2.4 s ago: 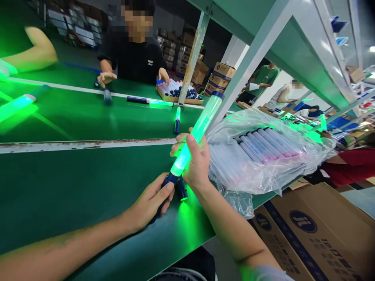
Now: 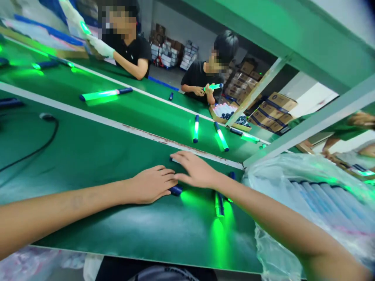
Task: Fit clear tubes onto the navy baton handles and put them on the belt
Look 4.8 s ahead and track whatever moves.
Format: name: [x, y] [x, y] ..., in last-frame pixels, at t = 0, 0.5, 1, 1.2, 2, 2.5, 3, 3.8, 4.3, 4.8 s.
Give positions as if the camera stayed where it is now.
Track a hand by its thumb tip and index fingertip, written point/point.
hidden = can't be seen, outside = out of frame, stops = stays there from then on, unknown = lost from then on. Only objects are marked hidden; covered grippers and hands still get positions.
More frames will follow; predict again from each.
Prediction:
navy baton handle: [171, 189] [172, 191] [172, 194] [172, 186] [216, 197] [212, 201] [209, 197] [195, 156] [189, 140] [194, 135]
clear tube with navy cap: [207, 159] [188, 155] [188, 155] [187, 154] [278, 166] [270, 168] [271, 164] [274, 158] [200, 113] [196, 120]
navy baton handle: hidden hidden hidden hidden hidden hidden [164, 113] [164, 113] [164, 113] [204, 129]
right hand: [174, 182]/[170, 161] [147, 221]/[132, 196] [159, 175]/[154, 160] [184, 157]/[185, 150] [286, 161]/[279, 155] [278, 161]/[270, 156] [277, 158]/[269, 154] [257, 159]/[256, 155] [297, 169]/[297, 173] [348, 186]/[357, 189]

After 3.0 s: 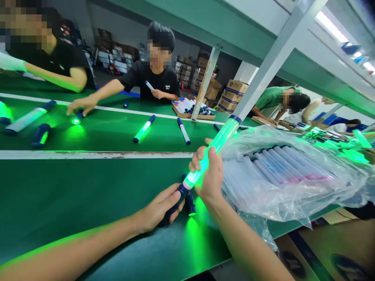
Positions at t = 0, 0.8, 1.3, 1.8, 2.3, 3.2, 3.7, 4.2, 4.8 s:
navy baton handle: [173, 205] [155, 163] [148, 147] [152, 141] [152, 141] [152, 141] [152, 141] hidden hidden
clear tube with navy cap: [211, 152] [188, 151] [150, 117] [149, 125] [149, 125] [149, 125] [149, 125] [149, 125] hidden
navy baton handle: [41, 135] [41, 135] [41, 135] [137, 135] [179, 196] [173, 196] [174, 199] [143, 168] [125, 150]
clear tube with navy cap: hidden hidden hidden [305, 153] [214, 153] [205, 155] [212, 159] [202, 135] [130, 114]
left hand: [183, 191]/[184, 201] [176, 194]/[181, 195] [154, 128]/[153, 132] [147, 143]/[139, 128] [183, 195]/[185, 183] [182, 197]/[185, 182] [182, 198]/[184, 183] [187, 193]/[193, 194] [135, 122]/[134, 125]
right hand: [215, 145]/[210, 142] [179, 156]/[180, 151] [249, 145]/[251, 150] [285, 149]/[291, 150] [208, 147]/[206, 144] [203, 150]/[202, 152] [221, 134]/[216, 130] [202, 145]/[202, 137] [265, 153]/[266, 151]

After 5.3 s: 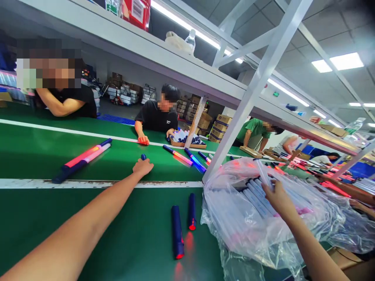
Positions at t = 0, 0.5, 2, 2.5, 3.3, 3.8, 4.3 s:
navy baton handle: [144, 158] [177, 220] [190, 220] [157, 195] [128, 173] stops
clear tube with navy cap: hidden [207, 177] [203, 170] [194, 175] [148, 158] stops
navy baton handle: [178, 232] [178, 232] [178, 232] [178, 232] [178, 232] [172, 216] [169, 206]
clear tube with navy cap: hidden hidden hidden hidden hidden [230, 172] [186, 189]
left hand: [156, 161]/[153, 161] [176, 226]/[175, 203] [190, 209]/[198, 200] [189, 212]/[194, 207] [181, 195]/[180, 194] [168, 220]/[172, 200] [172, 212]/[170, 196]

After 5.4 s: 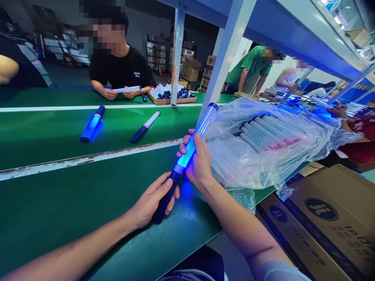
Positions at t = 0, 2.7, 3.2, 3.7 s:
navy baton handle: [166, 197] [161, 129] stops
clear tube with navy cap: [197, 137] [166, 109] stops
left hand: [175, 179]/[178, 186] [188, 178]/[190, 176] [176, 184]/[181, 175] [179, 183]/[183, 177]

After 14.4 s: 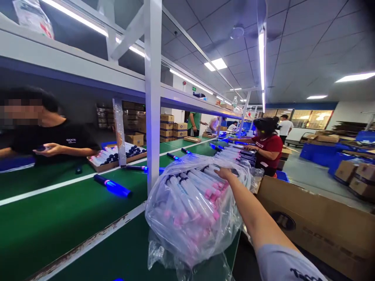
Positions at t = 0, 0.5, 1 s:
right hand: [214, 172]/[217, 170] [207, 175]/[208, 173] unknown

